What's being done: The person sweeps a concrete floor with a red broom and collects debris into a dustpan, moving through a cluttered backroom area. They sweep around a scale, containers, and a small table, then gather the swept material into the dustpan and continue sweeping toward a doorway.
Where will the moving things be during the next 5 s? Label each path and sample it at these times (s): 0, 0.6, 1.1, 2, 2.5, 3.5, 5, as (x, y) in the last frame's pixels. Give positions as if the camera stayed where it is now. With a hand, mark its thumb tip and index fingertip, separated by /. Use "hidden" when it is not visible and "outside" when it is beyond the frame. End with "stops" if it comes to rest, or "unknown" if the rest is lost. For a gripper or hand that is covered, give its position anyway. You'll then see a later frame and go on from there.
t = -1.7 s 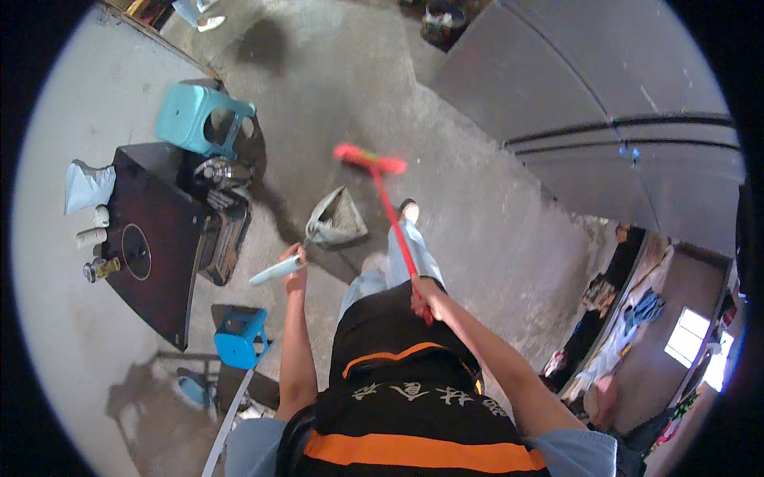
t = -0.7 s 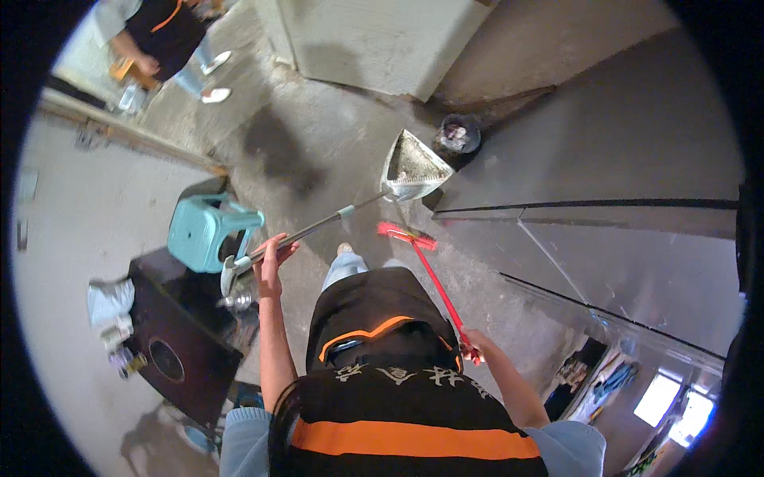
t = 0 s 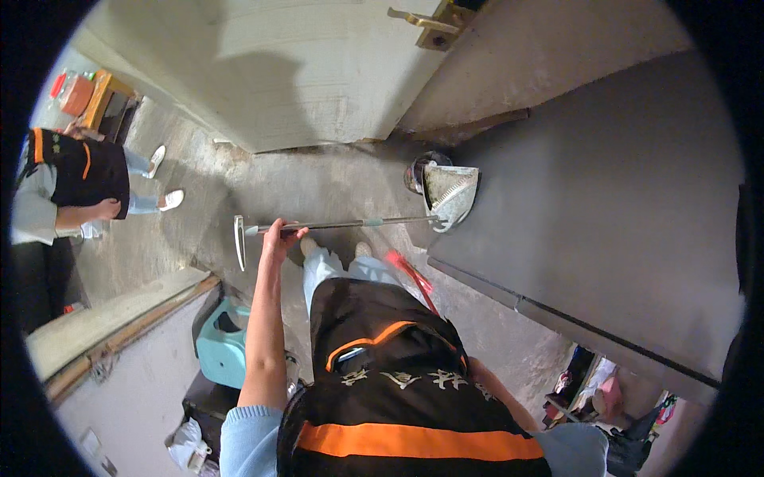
red broom: (423, 290) (374, 246) (365, 230) (360, 236) (360, 236) (394, 225) (138, 205)
long-handled pale dustpan: (432, 215) (438, 193) (430, 179) (434, 178) (432, 174) (281, 229) (187, 281)
left hand: (281, 222)/(291, 225) (293, 226)/(307, 230) (297, 237)/(310, 237) (304, 239)/(315, 241) (305, 243)/(318, 244) (194, 332)/(208, 328) (216, 341)/(215, 339)
right hand: (458, 351)/(452, 363) (425, 329)/(416, 342) (417, 324)/(406, 338) (414, 329)/(403, 346) (415, 328)/(404, 345) (417, 272)/(414, 286) (166, 197)/(176, 199)

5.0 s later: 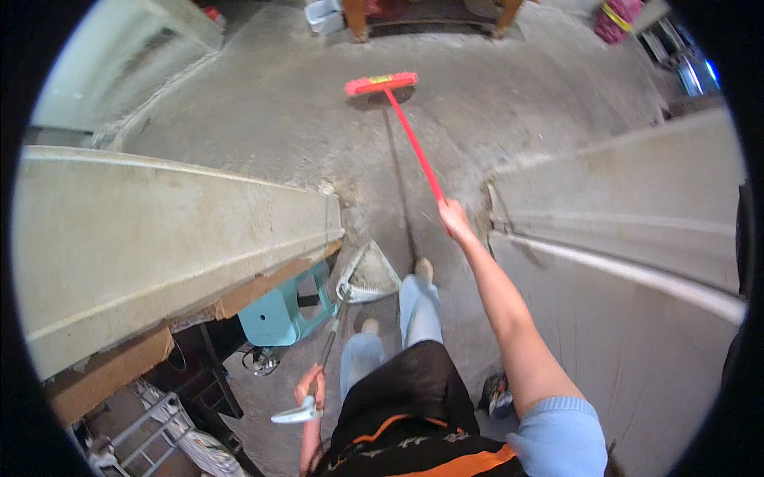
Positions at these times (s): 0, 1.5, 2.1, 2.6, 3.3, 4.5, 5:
red broom: (413, 141) (471, 297) (465, 277) (465, 294) (452, 314) (460, 299) (459, 290)
long-handled pale dustpan: (355, 284) (368, 254) (373, 267) (372, 267) (371, 250) stops
left hand: (319, 374)/(319, 367) (312, 296)/(312, 290) (313, 303)/(315, 297) (312, 299)/(314, 292) (318, 255)/(319, 249) (450, 327)/(442, 335) (447, 325)/(441, 336)
right hand: (441, 198)/(441, 210) (462, 392)/(450, 406) (442, 347)/(431, 359) (432, 360)/(416, 372) (423, 383)/(410, 395) (446, 385)/(436, 400) (443, 383)/(432, 396)

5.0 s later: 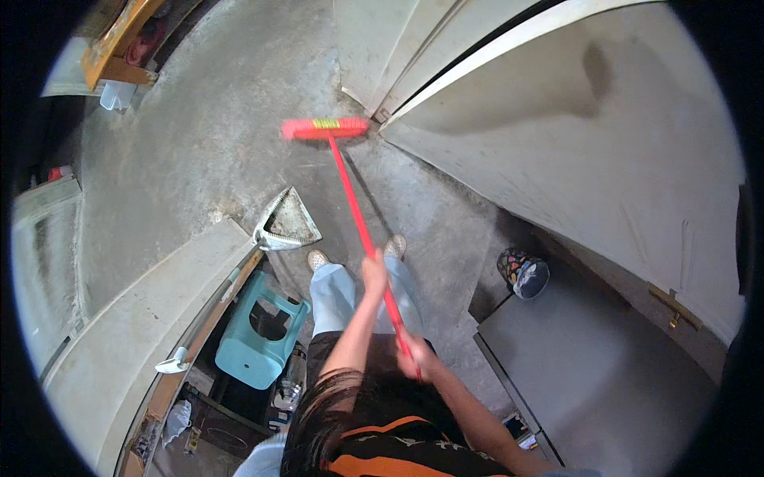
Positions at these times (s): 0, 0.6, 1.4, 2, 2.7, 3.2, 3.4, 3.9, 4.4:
red broom: (358, 218) (334, 242) (412, 254) (472, 289) (453, 340) (436, 318) (408, 340) (384, 318) (379, 314)
long-handled pale dustpan: (275, 231) (275, 231) (289, 243) (338, 262) (353, 226) (350, 214) (350, 215) (351, 216) (340, 217)
left hand: (380, 259)/(385, 272) (295, 320)/(295, 314) (238, 303)/(236, 297) (287, 319)/(283, 310) (327, 264)/(326, 254) (349, 249)/(351, 242) (352, 252)/(350, 245) (366, 267)/(363, 256) (325, 265)/(325, 261)
right hand: (406, 330)/(405, 351) (381, 328)/(385, 347) (455, 340)/(455, 339) (453, 370)/(447, 373) (414, 379)/(399, 388) (401, 386)/(387, 396) (390, 415)/(381, 425) (366, 375)/(354, 389) (364, 380)/(348, 395)

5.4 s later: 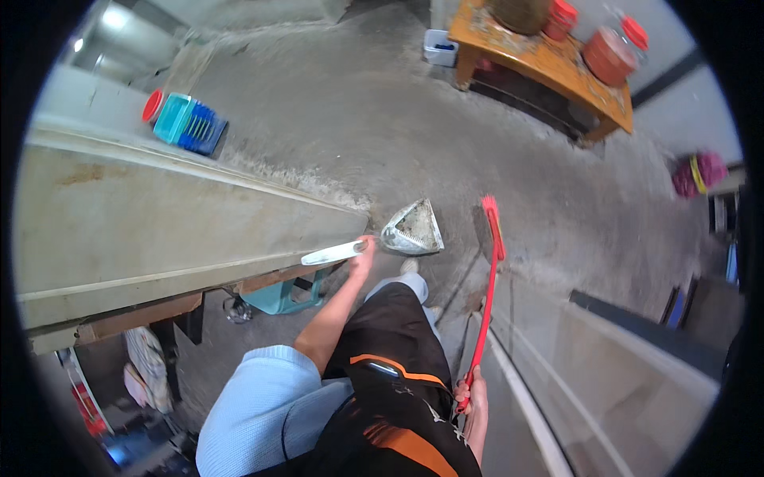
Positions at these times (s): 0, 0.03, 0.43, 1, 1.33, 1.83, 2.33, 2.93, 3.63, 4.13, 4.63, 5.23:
red broom: (491, 292) (492, 288) (461, 175) (389, 52) (376, 8) outside outside outside outside (247, 7) (241, 18) (233, 26)
long-handled pale dustpan: (403, 233) (402, 229) (393, 173) (344, 120) (316, 79) (318, 30) (326, 26) (317, 26) (268, 31) (244, 36) (238, 41) (229, 47)
left hand: (370, 241)/(372, 241) (367, 238)/(370, 237) (380, 185)/(379, 190) (320, 145)/(324, 147) (304, 100)/(307, 102) (306, 41)/(308, 42) (314, 34)/(313, 37) (296, 39)/(298, 41) (260, 39)/(263, 42) (242, 41)/(246, 42) (240, 41)/(240, 43) (238, 40)/(238, 40)
right hand: (476, 369)/(464, 382) (483, 361)/(471, 375) (506, 238)/(510, 259) (441, 58)/(451, 70) (408, 9)/(418, 15) outside outside outside outside outside outside (246, 6)/(250, 1)

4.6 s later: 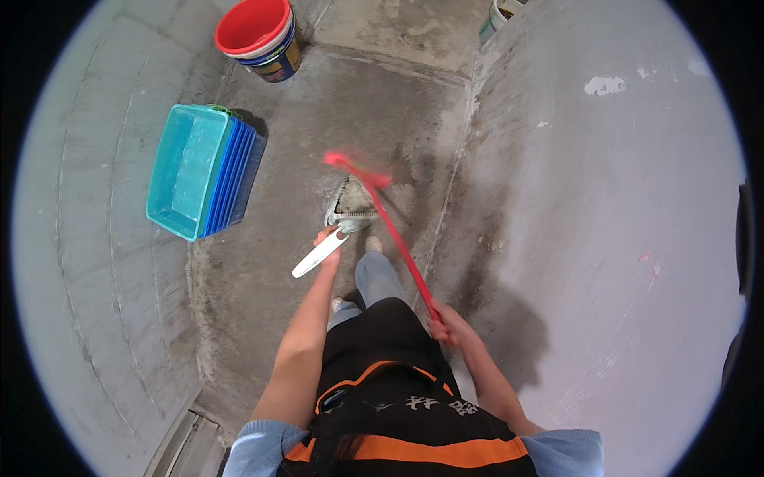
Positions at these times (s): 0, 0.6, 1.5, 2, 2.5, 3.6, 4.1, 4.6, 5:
red broom: (396, 236) (358, 231) (230, 303) (205, 340) (205, 356) (221, 277) (232, 277) (221, 274) (226, 284)
long-handled pale dustpan: (350, 211) (298, 232) (233, 314) (229, 346) (236, 360) (227, 365) (211, 357) (202, 341) (202, 340)
left hand: (336, 231)/(333, 228) (304, 264)/(306, 260) (241, 332)/(245, 331) (249, 369)/(248, 367) (262, 387)/(263, 384) (246, 403)/(246, 401) (228, 395)/(227, 393) (217, 383)/(215, 380) (215, 380)/(214, 377)
right hand: (435, 297)/(434, 314) (414, 274)/(420, 292) (263, 314)/(275, 322) (219, 334)/(230, 329) (207, 331)/(210, 329) (241, 275)/(256, 267) (263, 304)/(283, 308) (256, 304)/(274, 303) (259, 316)/(282, 316)

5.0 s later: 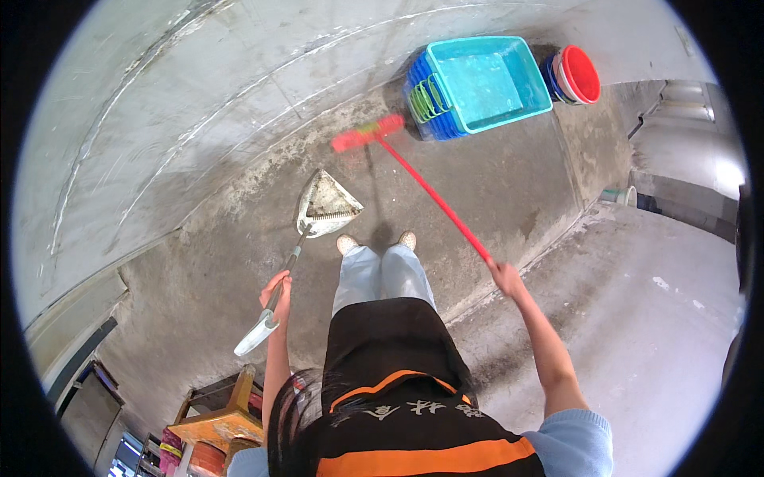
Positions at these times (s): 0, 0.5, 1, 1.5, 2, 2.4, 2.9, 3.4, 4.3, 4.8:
red broom: (430, 191) (443, 242) (446, 265) (494, 228) (502, 249) (409, 290) (404, 281) (533, 272) (626, 240) (651, 200)
long-handled pale dustpan: (319, 215) (326, 223) (337, 254) (379, 244) (388, 228) (369, 226) (355, 224) (411, 220) (589, 167) (616, 145)
left hand: (287, 279)/(285, 273) (285, 287)/(284, 281) (288, 314)/(288, 309) (320, 298)/(319, 292) (354, 253)/(354, 246) (353, 243)/(352, 238) (335, 249)/(331, 246) (366, 216)/(364, 221) (588, 136)/(580, 136) (614, 129)/(609, 128)
right hand: (488, 259)/(494, 271) (483, 313)/(483, 332) (489, 324)/(491, 335) (488, 279)/(481, 294) (493, 302)/(484, 316) (436, 365)/(427, 379) (407, 341)/(401, 355) (508, 355)/(510, 362) (619, 269)/(619, 278) (649, 224)/(649, 229)

